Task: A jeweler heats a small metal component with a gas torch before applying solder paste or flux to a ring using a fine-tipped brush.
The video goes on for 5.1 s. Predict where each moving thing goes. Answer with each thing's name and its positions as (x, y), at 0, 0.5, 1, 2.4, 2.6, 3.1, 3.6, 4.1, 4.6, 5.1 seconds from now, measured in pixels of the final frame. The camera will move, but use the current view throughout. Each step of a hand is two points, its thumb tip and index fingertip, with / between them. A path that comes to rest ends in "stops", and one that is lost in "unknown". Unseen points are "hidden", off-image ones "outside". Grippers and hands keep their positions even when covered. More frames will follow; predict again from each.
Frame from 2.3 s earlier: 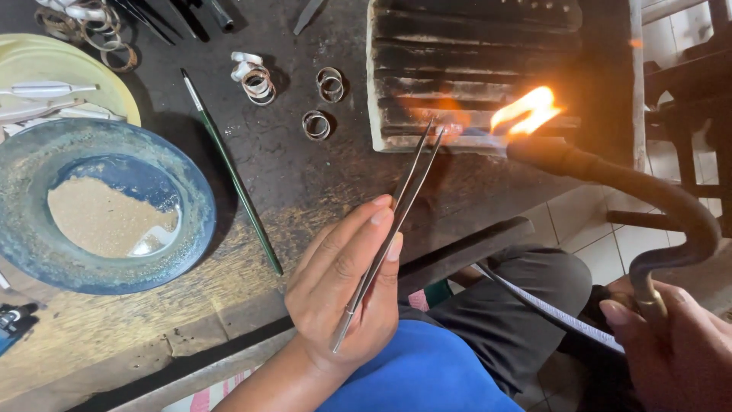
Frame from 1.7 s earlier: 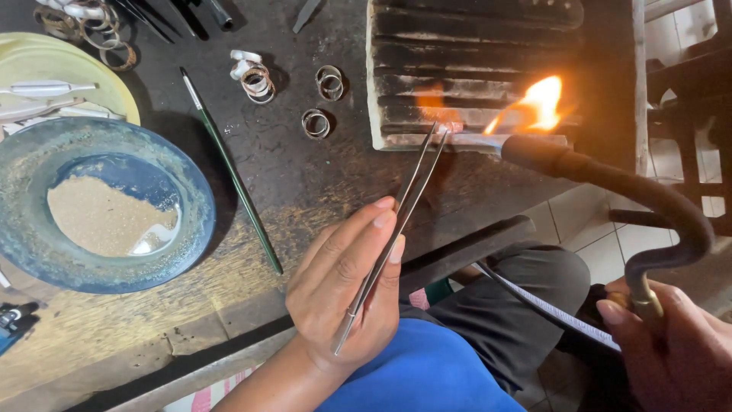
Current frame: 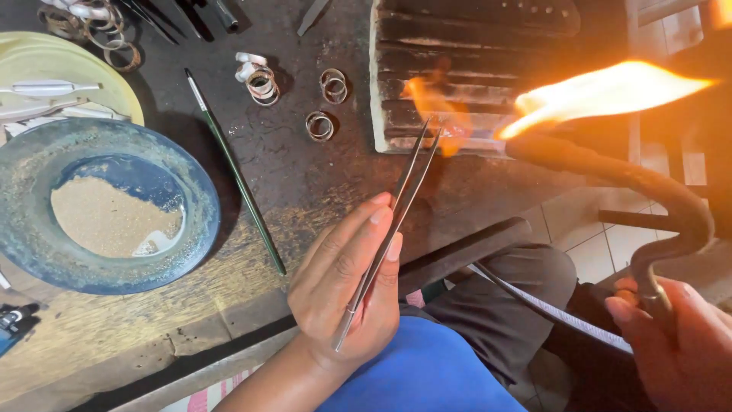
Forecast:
long metal tweezers: (389, 235) (378, 228) (369, 232) (397, 244) stops
gas torch with curved neck: (677, 200) outside outside (672, 225) (676, 226) (673, 224) stops
left hand: (391, 240)/(383, 217) (382, 235)/(377, 212) (375, 238)/(369, 216) (401, 249)/(395, 227) stops
right hand: (621, 300)/(628, 286) (706, 326)/(716, 345) (694, 323)/(696, 320) (609, 325)/(623, 308) stops

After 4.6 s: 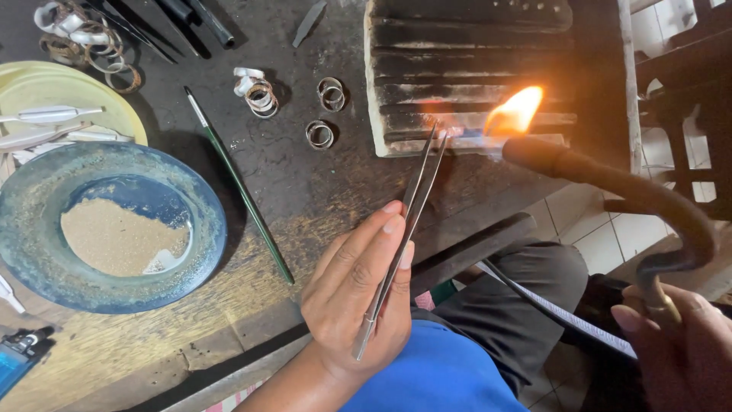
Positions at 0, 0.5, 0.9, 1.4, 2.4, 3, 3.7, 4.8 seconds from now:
gas torch with curved neck: (675, 206) (673, 207) (674, 205) (676, 205) (721, 185) (701, 199) (699, 204) (693, 205)
right hand: (623, 312)/(635, 295) (619, 311)/(631, 291) (619, 309)/(631, 293) (619, 308)/(630, 291) (643, 303)/(651, 288) (634, 311)/(646, 290) (631, 311)/(642, 295) (629, 312)/(637, 294)

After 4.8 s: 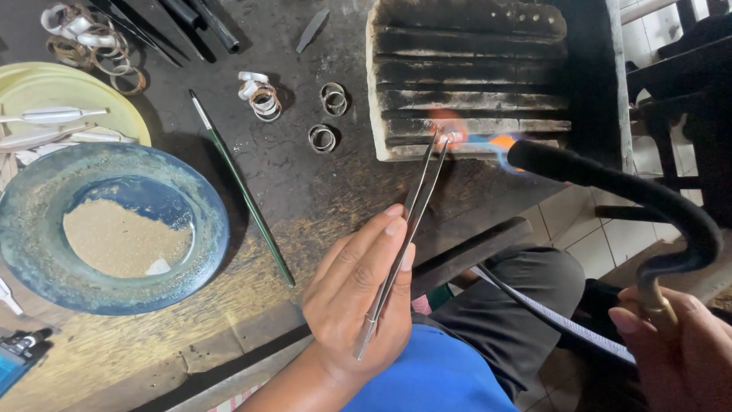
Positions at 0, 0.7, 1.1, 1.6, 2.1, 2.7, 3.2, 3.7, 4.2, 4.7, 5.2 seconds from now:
long metal tweezers: (403, 244) (403, 245) (404, 242) (404, 242) (400, 241) (400, 244) (398, 245) (398, 245) (400, 241) (391, 236) (382, 219)
gas torch with curved neck: (682, 209) (680, 209) (682, 208) (683, 208) (695, 206) (687, 208) (684, 205) (690, 204) (717, 186) outside (647, 192)
left hand: (406, 249)/(401, 230) (406, 249)/(403, 231) (406, 247)/(404, 231) (407, 248)/(402, 229) (403, 248)/(398, 227) (403, 249)/(397, 228) (402, 249)/(397, 230) (402, 247)/(398, 229) (402, 246)/(398, 227) (393, 243)/(384, 221) (385, 230)/(374, 205)
right hand: (621, 314)/(628, 296) (618, 313)/(627, 297) (619, 311)/(629, 296) (622, 311)/(631, 294) (622, 309)/(628, 291) (622, 310)/(633, 295) (620, 312)/(627, 295) (620, 312)/(628, 295) (635, 307)/(638, 293) (626, 290)/(618, 286) (587, 285)/(583, 270)

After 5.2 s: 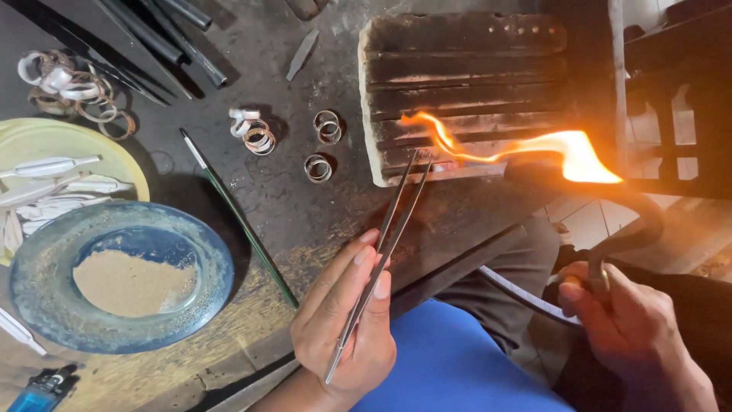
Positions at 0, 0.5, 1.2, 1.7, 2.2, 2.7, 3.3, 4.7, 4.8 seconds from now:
long metal tweezers: (376, 267) (376, 264) (379, 262) (387, 272) (397, 288) (437, 300) (442, 288) (453, 287) (452, 287)
gas torch with curved neck: (636, 204) (712, 182) (696, 192) (609, 181) (559, 190) (672, 165) (614, 173) (604, 184) (601, 183)
small silver ring: (445, 166) (445, 166) (445, 166) (445, 166) (445, 166) (445, 166) (445, 166) (463, 173) (463, 174)
left hand: (380, 276)/(368, 254) (380, 273)/(368, 251) (383, 271)/(370, 250) (390, 280)/(381, 264) (402, 288)/(395, 273) (437, 300)/(436, 290) (440, 294)/(444, 282) (452, 291)/(456, 280) (451, 291)/(453, 280)
right hand: (573, 292)/(571, 276) (587, 271)/(583, 262) (577, 277)/(570, 270) (553, 277)/(546, 271) (528, 276)/(525, 273) (562, 265)/(549, 270) (546, 272)/(539, 268) (541, 278)/(536, 273) (538, 278)/(534, 273)

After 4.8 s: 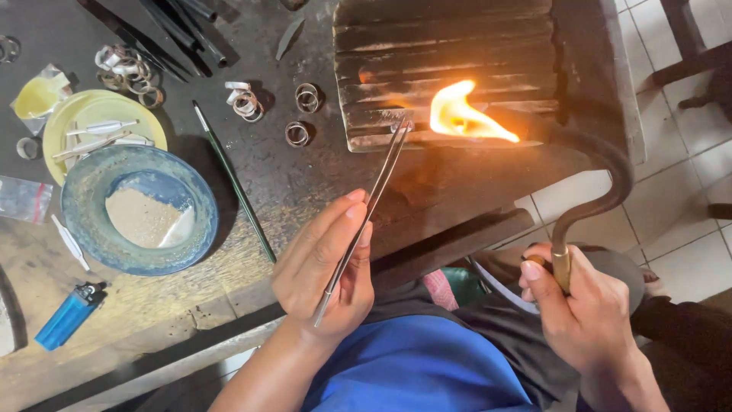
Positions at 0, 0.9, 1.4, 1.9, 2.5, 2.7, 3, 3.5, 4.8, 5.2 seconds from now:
long metal tweezers: (361, 221) (348, 229) (316, 242) (318, 248) (272, 205) (305, 220) (299, 189) (306, 175) (280, 194) (319, 75)
gas torch with curved neck: (606, 157) (575, 170) (628, 155) (665, 148) (692, 134) (671, 143) (675, 144) (662, 144) (687, 141) (715, 127)
small silver ring: (403, 127) (394, 128) (402, 178) (394, 174) (392, 139) (392, 137) (395, 133) (404, 134) (399, 125) (403, 134)
left hand: (364, 228)/(360, 212) (352, 233)/(341, 216) (327, 240)/(317, 227) (331, 230)/(330, 218) (303, 193)/(301, 175) (325, 210)/(327, 191) (312, 190)/(316, 175) (302, 179)/(309, 165) (308, 192)/(299, 161) (344, 99)/(370, 90)
right hand: (533, 267)/(533, 263) (520, 270)/(519, 265) (533, 261)/(526, 261) (549, 259)/(539, 271) (557, 258)/(546, 266) (549, 261)/(539, 266) (550, 262)/(539, 272) (549, 265)/(540, 268) (556, 261)/(547, 268) (570, 254)/(556, 269)

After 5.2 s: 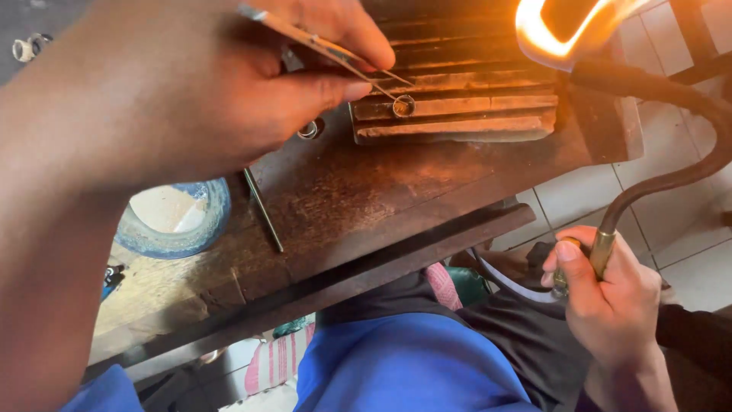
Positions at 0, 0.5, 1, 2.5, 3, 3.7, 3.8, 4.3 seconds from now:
long metal tweezers: (326, 49) (396, 37) (356, 189) (375, 210) (360, 213) (363, 201) (362, 200) (342, 200)
gas torch with curved neck: (709, 112) (709, 102) (694, 101) (514, 138) (541, 132) (555, 136) (560, 135) (579, 151)
small silver ring: (403, 106) (408, 107) (415, 94) (406, 113) stops
left hand: (349, 72)/(373, 65) (392, 69)/(418, 69) (359, 185)/(369, 166) (378, 218)/(377, 205) (365, 216)/(358, 202) (367, 211)/(362, 193) (367, 212)/(362, 193) (348, 208)/(338, 190)
right hand: (569, 240)/(555, 255) (568, 233)/(554, 250) (559, 235)/(546, 246) (495, 248)/(498, 246) (506, 248)/(510, 249) (510, 251)/(513, 253) (511, 251)/(514, 252) (519, 259)/(521, 255)

